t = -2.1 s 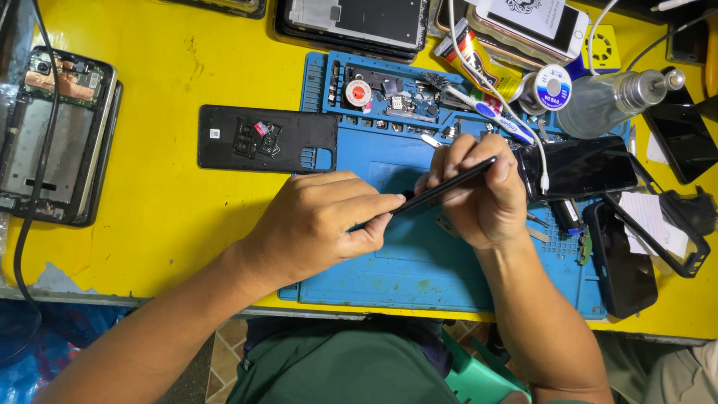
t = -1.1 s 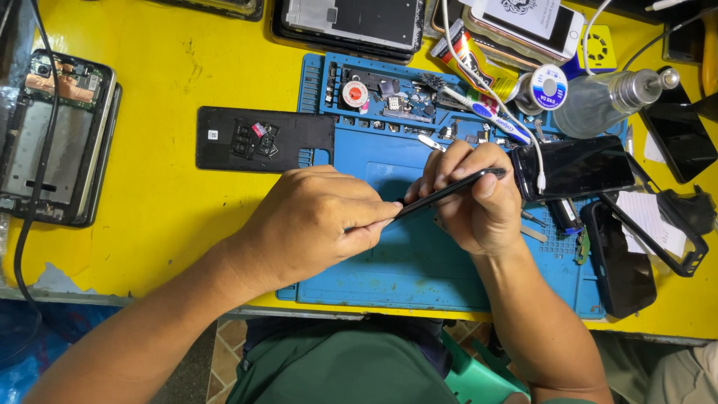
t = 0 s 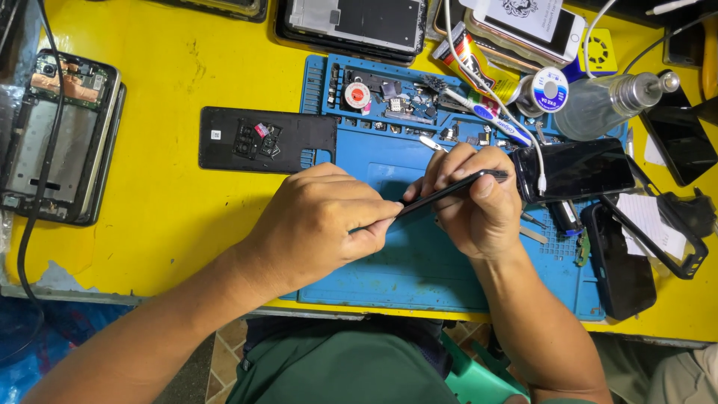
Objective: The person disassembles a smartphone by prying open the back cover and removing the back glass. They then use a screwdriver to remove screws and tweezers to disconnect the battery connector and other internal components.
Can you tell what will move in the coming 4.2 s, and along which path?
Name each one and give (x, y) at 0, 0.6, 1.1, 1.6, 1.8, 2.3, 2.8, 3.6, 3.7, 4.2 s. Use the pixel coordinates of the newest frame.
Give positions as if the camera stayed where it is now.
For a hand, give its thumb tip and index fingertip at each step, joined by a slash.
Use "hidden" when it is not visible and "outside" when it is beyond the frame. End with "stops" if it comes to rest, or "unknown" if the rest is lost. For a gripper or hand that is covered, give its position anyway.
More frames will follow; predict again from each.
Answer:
black smartphone body with battery: (426, 202) (438, 198) (443, 202) (452, 212) (460, 212) (462, 216) (440, 243) (445, 253) (445, 251) (438, 252)
left hand: (384, 215)/(395, 214) (393, 203)/(410, 207) (414, 201)/(434, 196) (439, 217)/(473, 202) (447, 222)/(472, 203) (439, 234)/(455, 216) (395, 260)/(383, 248) (385, 252)/(381, 256) (384, 252)/(370, 258) (394, 267)/(386, 252)
right hand: (484, 183)/(463, 180) (477, 186)/(459, 185) (475, 200)/(456, 191) (443, 236)/(450, 207) (438, 238)/(448, 209) (415, 244)/(430, 212) (393, 266)/(407, 249) (368, 264)/(402, 269) (370, 260)/(408, 263) (367, 259)/(412, 267)

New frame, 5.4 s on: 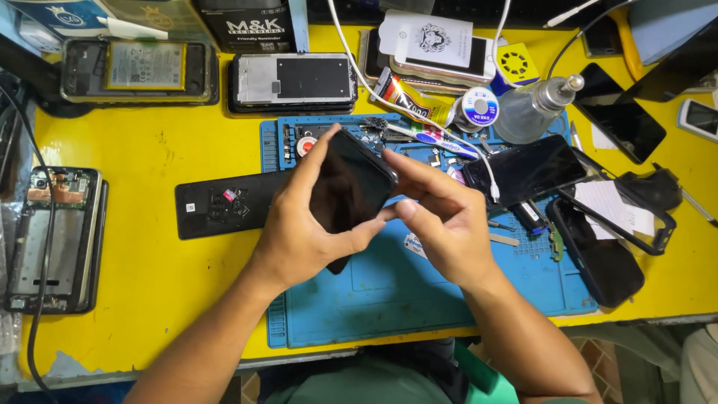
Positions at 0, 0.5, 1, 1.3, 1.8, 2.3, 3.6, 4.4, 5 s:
black smartphone body with battery: (348, 196) (350, 198) (351, 200) (354, 202) (357, 208) (365, 229) (323, 185) (351, 189) (352, 189)
black plastic phone midframe: hidden hidden hidden hidden hidden hidden (351, 200) (357, 164) (358, 169)
left hand: (385, 220)/(336, 128) (375, 227)/(324, 143) (369, 217)/(326, 153) (366, 215)/(331, 157) (360, 220)/(337, 164) (356, 225)/(375, 189) (338, 235)/(308, 126) (377, 224)/(329, 152) (372, 218)/(330, 160)
right hand: (400, 204)/(392, 157) (401, 202)/(392, 180) (400, 206)/(390, 186) (404, 209)/(392, 187) (408, 213)/(394, 190) (417, 199)/(367, 208) (351, 266)/(340, 187) (378, 222)/(375, 204) (381, 215)/(375, 208)

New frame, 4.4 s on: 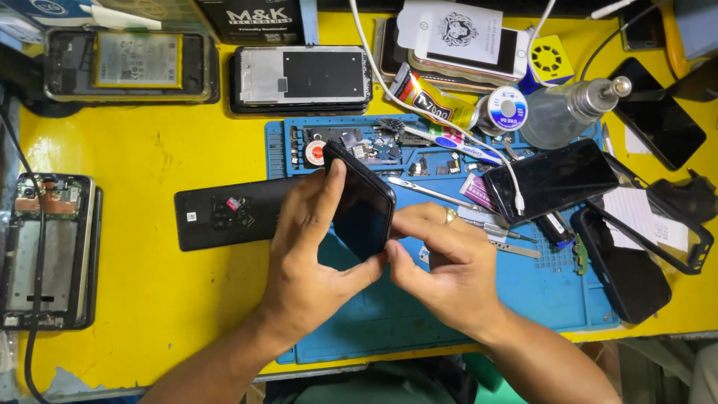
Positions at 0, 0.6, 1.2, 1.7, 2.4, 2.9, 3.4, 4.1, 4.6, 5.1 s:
black smartphone body with battery: (359, 208) (360, 207) (360, 206) (360, 205) (337, 210) (275, 202) (252, 211) (268, 238) (266, 247) (141, 197)
black plastic phone midframe: (366, 180) (367, 185) (365, 180) (371, 188) (395, 181) (433, 159) (418, 172) (404, 187) (401, 187) (397, 184)
small black speaker cover: hidden hidden hidden hidden (347, 283) (278, 287) (252, 307) (244, 327) (237, 328) (169, 297)
left hand: (386, 243)/(334, 170) (381, 235)/(336, 180) (390, 238)/(333, 172) (390, 254)/(333, 155) (348, 249)/(324, 143) (272, 226)/(304, 162) (242, 240)/(293, 166) (248, 282)/(326, 201) (245, 292)/(310, 176) (132, 241)/(182, 123)
right hand: (388, 244)/(385, 224) (391, 235)/(385, 228) (396, 232)/(388, 226) (390, 238)/(388, 214) (433, 189)/(434, 169) (463, 155)/(465, 142) (441, 163)/(442, 149) (425, 177)/(428, 162) (417, 177)/(419, 163) (419, 170)/(420, 158)

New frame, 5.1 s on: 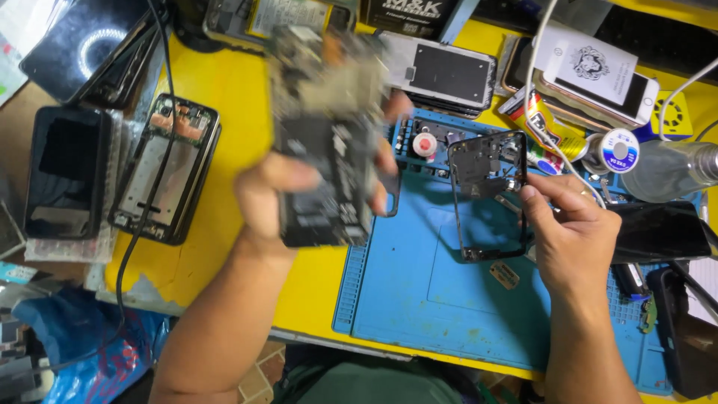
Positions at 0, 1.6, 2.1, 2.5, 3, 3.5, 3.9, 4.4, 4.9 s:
black smartphone body with battery: (328, 140) (371, 167) (434, 204) (480, 212) (459, 204) (450, 202) (449, 202) (445, 201) (437, 195)
black plastic phone midframe: (490, 195) (326, 176) stops
gray precision screwdriver: (587, 265) (587, 265) (587, 265) (587, 265) (553, 243) (612, 350) (537, 347) (515, 320) (500, 317)
small black speaker cover: (323, 237) (362, 254) (410, 272) (456, 283) (453, 272) (448, 272) (444, 270) (439, 270) (437, 266)
left hand: (319, 177)/(373, 85) (361, 168)/(416, 116) (433, 201)/(477, 159) (477, 213)/(517, 177) (454, 188)/(491, 167) (444, 180)/(487, 176) (450, 188)/(487, 184) (449, 190)/(480, 182) (451, 191)/(477, 177)
right hand: (527, 187)/(529, 177) outside unknown

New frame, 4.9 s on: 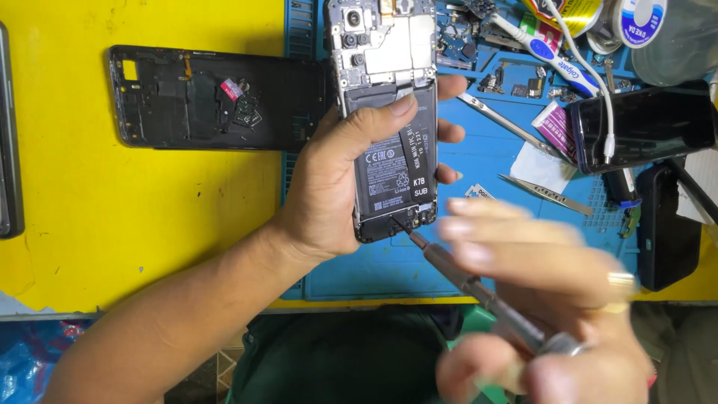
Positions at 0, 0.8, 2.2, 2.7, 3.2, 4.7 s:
black smartphone body with battery: (385, 116) (403, 123) (392, 117) (389, 116) (390, 112) (348, 109)
gray precision screwdriver: (482, 290) (498, 314) (502, 290) (498, 282) (509, 269) (498, 219)
small black speaker cover: (393, 224) (396, 241) (390, 235) (389, 231) (390, 226) (375, 212)
left hand: (405, 109)/(444, 79) (402, 112)/(468, 102) (397, 114)/(460, 99) (398, 109)/(453, 88) (404, 104)/(450, 82) (374, 87)/(384, 61)
right hand: (467, 337)/(463, 285) (540, 395)/(529, 313) (579, 339)/(522, 319) (509, 338)/(514, 313) (519, 299)/(646, 319) (392, 206)/(392, 185)

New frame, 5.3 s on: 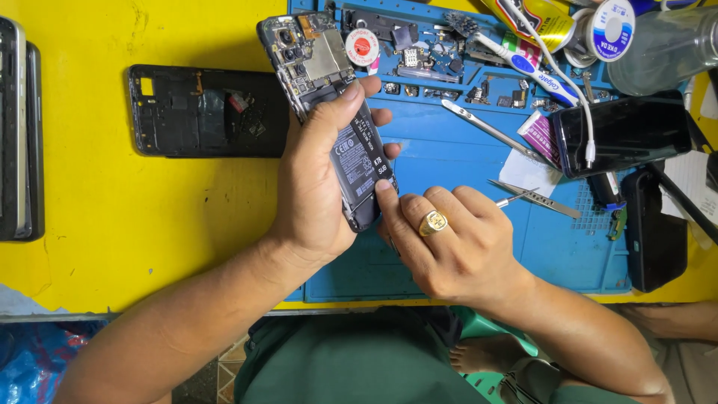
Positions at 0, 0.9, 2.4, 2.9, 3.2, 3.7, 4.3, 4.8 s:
black smartphone body with battery: (331, 118) (336, 116) (185, 61) (184, 59) (183, 58) (182, 56) (421, 168) (437, 180)
gray precision screwdriver: (477, 213) (487, 218) hidden hidden (277, 45) hidden hidden hidden
small black speaker cover: (368, 211) (373, 216) (396, 216) (247, 95) hidden hidden hidden hidden
slim metal pry tool: (494, 131) (494, 131) (494, 131) (494, 131) (494, 131) hidden hidden (541, 131)
left hand: (351, 95)/(355, 72) (356, 98)/(372, 72) outside unknown
right hand: (382, 203)/(383, 187) (389, 207)/(383, 194) (416, 228)/(403, 214) (245, 104)/(249, 108) (199, 108)/(239, 137) (406, 122)/(368, 105) (484, 113)/(483, 96) (524, 111)/(528, 113)

